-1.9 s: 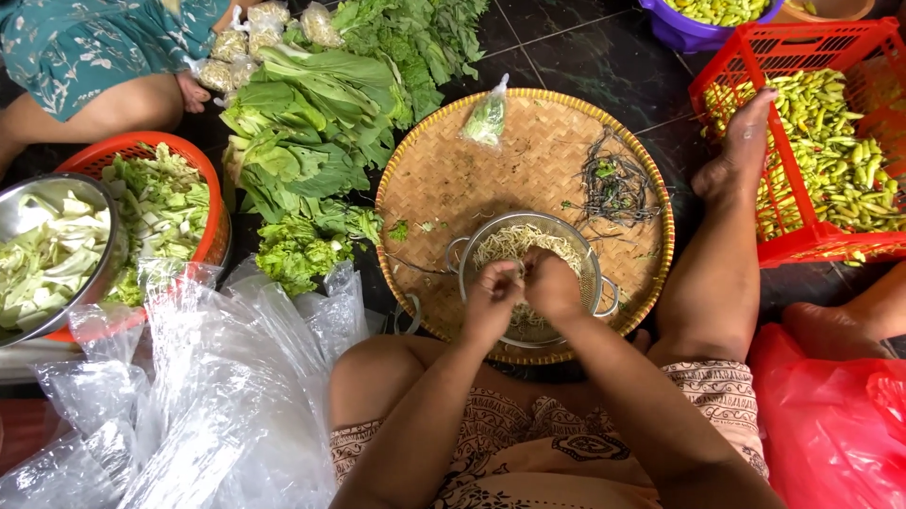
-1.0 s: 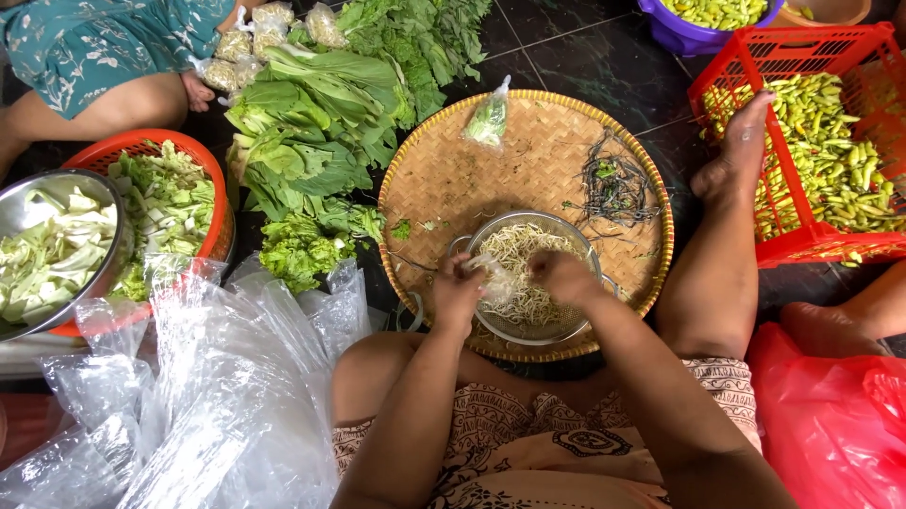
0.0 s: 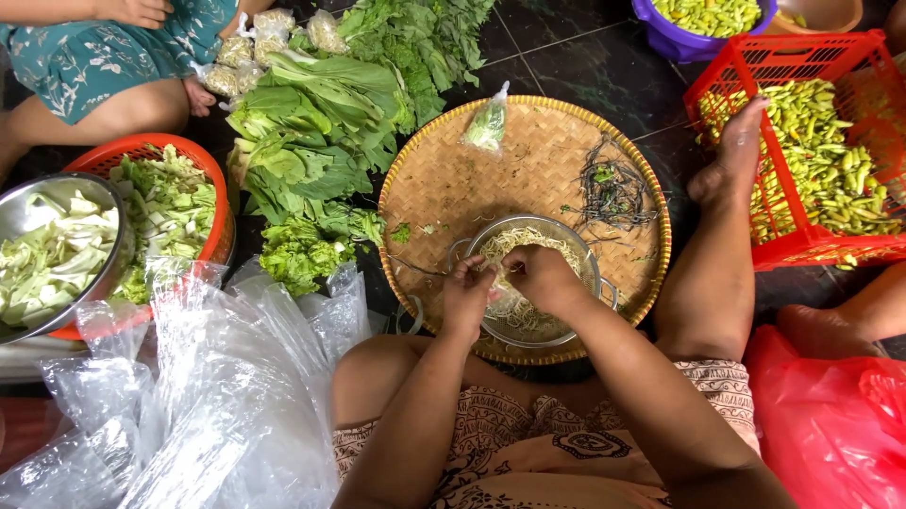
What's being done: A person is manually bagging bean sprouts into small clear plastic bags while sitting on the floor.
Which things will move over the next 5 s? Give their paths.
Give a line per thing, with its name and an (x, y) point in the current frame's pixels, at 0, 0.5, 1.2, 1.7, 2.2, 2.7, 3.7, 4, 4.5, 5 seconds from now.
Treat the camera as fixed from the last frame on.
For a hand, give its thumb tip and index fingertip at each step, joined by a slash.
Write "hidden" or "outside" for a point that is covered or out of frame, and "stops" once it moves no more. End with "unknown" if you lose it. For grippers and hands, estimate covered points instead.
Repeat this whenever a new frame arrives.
small clear plastic bag of bean sprouts: (500, 291) (502, 286) (510, 285) (526, 282) (532, 270) (530, 270) (516, 298) (551, 245) (533, 331) (515, 288)
left hand: (492, 266)/(483, 260) (491, 273)/(482, 257) (490, 272)/(487, 260) (506, 272)/(498, 253) (507, 256)/(502, 228) (544, 311)/(497, 229) (496, 294)/(493, 291) (513, 242)/(535, 238) (514, 307)/(518, 288) (498, 297)/(503, 293)
right hand: (512, 279)/(505, 266) (515, 274)/(514, 272) (524, 271)/(520, 265) (544, 267)/(537, 252) (563, 256)/(545, 239) (549, 247)/(547, 239) (556, 307)/(551, 320) (536, 320)/(510, 325) (536, 303)/(535, 303) (504, 314)/(509, 307)

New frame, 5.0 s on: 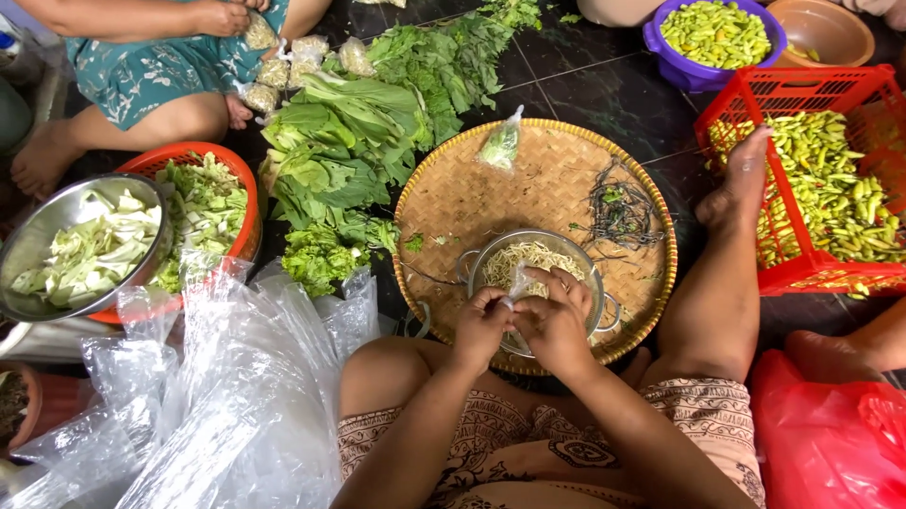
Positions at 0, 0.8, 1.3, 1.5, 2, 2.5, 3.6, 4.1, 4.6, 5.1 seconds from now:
small clear plastic bag of bean sprouts: (521, 294) (519, 311) (529, 355) (536, 360) (390, 182) hidden hidden hidden hidden hidden
small clear plastic bag: hidden hidden hidden hidden hidden hidden (288, 329) (478, 285) (528, 270) (519, 272)
left hand: (505, 302)/(510, 299) (517, 309)/(515, 306) (524, 310)/(538, 301) (541, 337)/(527, 342) (359, 174)/(339, 173) (247, 369)/(193, 380) (322, 333)/(325, 334) (514, 309)/(502, 315) (504, 306)/(505, 305) (511, 317)/(514, 314)
right hand: (509, 318)/(515, 311) (521, 306)/(520, 307) (529, 301)/(523, 303) (541, 297)/(538, 300) (533, 308)/(533, 294) (521, 342)/(520, 326) (455, 345)/(448, 319) (533, 321)/(548, 308) (531, 332)/(530, 320) (526, 335)/(530, 319)

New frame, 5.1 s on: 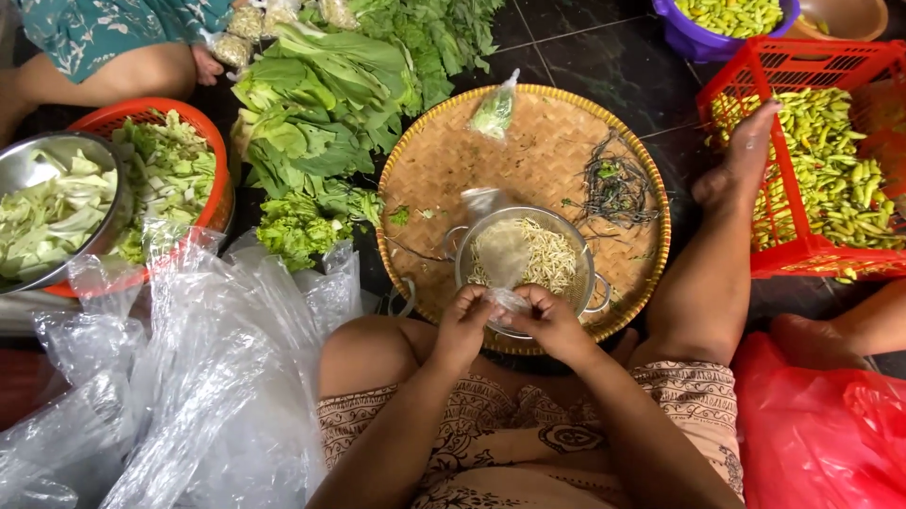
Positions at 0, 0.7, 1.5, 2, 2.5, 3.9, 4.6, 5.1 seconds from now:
small clear plastic bag: (498, 254) (477, 276) (408, 264) (412, 268) (413, 265) (453, 265) (469, 278) (476, 313)
metal colander with bean sprouts: (525, 273) (525, 273) (525, 273) (525, 273) (544, 257) (515, 293) stops
left hand: (489, 301)/(493, 298) (486, 306)/(487, 299) (389, 271)/(385, 272) (398, 273)/(395, 270) (399, 271)/(396, 269) (460, 283)/(450, 264) (483, 303)/(475, 278) (471, 351)/(472, 273)
right hand: (503, 321)/(508, 304) (510, 297)/(510, 304) (460, 332)/(438, 328) (485, 343)/(483, 331) (507, 330)/(500, 321) (514, 296)/(509, 283) (493, 306)/(485, 301) (491, 322)/(486, 314)

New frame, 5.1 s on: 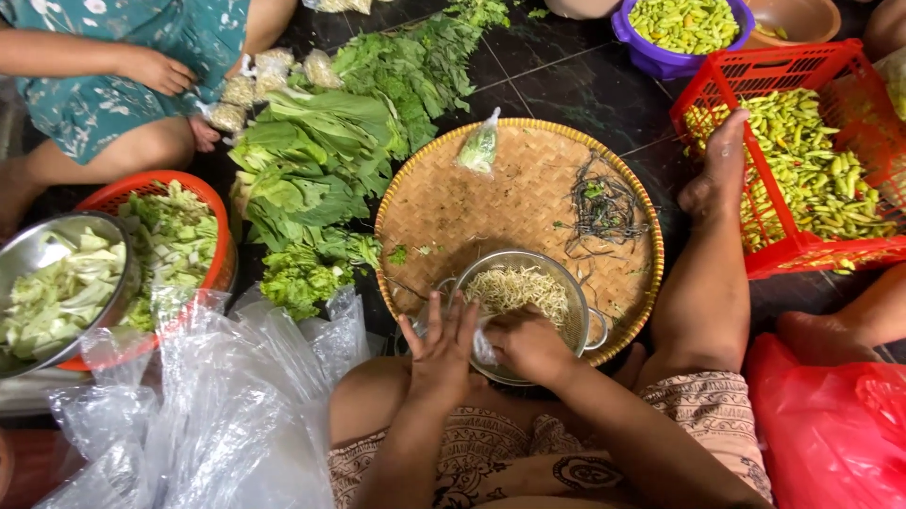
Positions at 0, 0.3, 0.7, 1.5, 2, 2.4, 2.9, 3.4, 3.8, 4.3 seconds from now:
small clear plastic bag: (480, 341) (467, 314) (466, 312) (494, 329) (495, 317) (478, 304) (500, 305) (496, 314) (486, 315) (491, 322)
left hand: (479, 380)/(473, 302) (455, 311)/(448, 295) (456, 313)/(440, 287) (477, 321)/(477, 279) (502, 322)/(499, 318) (496, 323)/(494, 321) (505, 330)/(499, 322) (509, 334)/(501, 328) (479, 315)/(467, 315) (483, 307)/(478, 313)
right hand: (496, 349)/(490, 342) (511, 303)/(497, 286) (519, 331)/(514, 316) (520, 336)/(515, 304) (515, 325)/(513, 303) (517, 332)/(496, 325) (520, 337)/(515, 317) (501, 327)/(510, 311) (526, 313)/(515, 305) (509, 315)/(512, 291)

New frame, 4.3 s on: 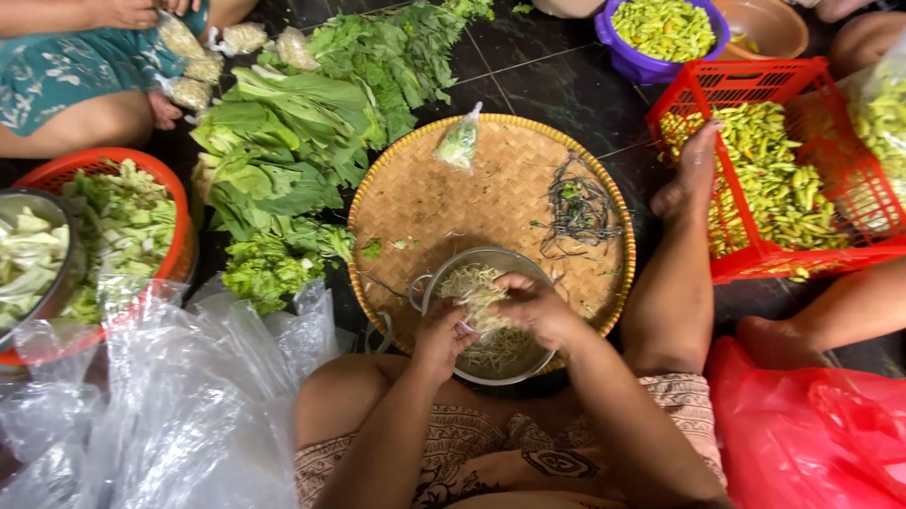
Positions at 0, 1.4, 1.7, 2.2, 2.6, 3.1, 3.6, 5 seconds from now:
small clear plastic bag: (473, 318) (486, 317) (483, 314) (478, 318) (477, 318) (481, 323) (489, 316) (515, 305)
left hand: (465, 303)/(460, 308) (485, 328)/(487, 313) (468, 314)/(464, 311) (462, 308)/(460, 310) (463, 308)/(465, 306) (472, 316)/(466, 306) (479, 325)/(473, 307) (508, 274)/(503, 251)
right hand: (492, 312)/(496, 288) (504, 322)/(499, 305) (505, 304)/(499, 295) (525, 324)/(521, 325) (487, 328)/(478, 319) (487, 318)/(484, 300) (501, 308)/(494, 297) (533, 285)/(519, 274)

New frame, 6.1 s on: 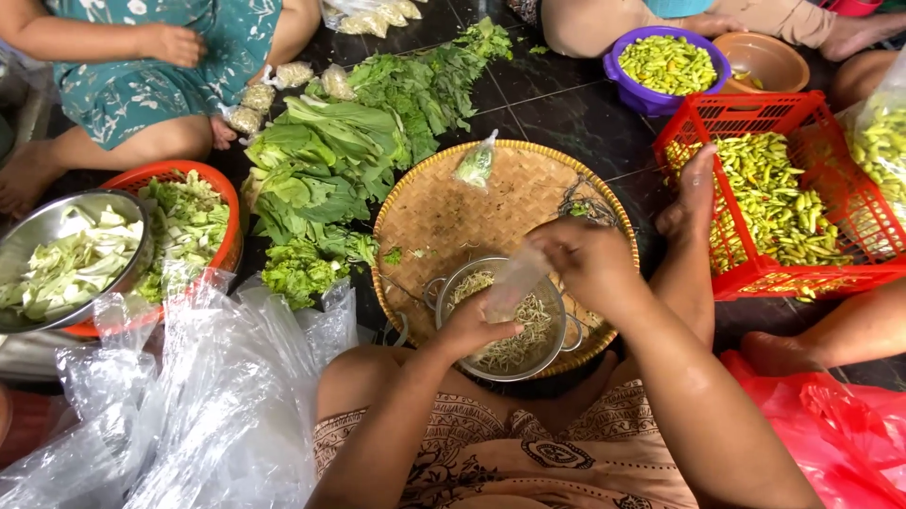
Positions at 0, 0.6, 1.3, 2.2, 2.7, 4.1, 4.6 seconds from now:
small clear plastic bag: (512, 288) (503, 299) (504, 289) (586, 289) (482, 293) (482, 296) (498, 299)
left hand: (517, 339)/(512, 308) (483, 283)/(496, 258) (500, 298)/(483, 250) (502, 330)/(496, 338) (456, 295)/(465, 283) (466, 320)/(471, 312) (481, 334)/(486, 325)
right hand: (545, 246)/(532, 239) (534, 284)/(530, 271) (530, 276)/(525, 269) (513, 314)/(492, 299) (529, 335)/(505, 339) (723, 146)/(704, 156) (717, 139)/(698, 145)

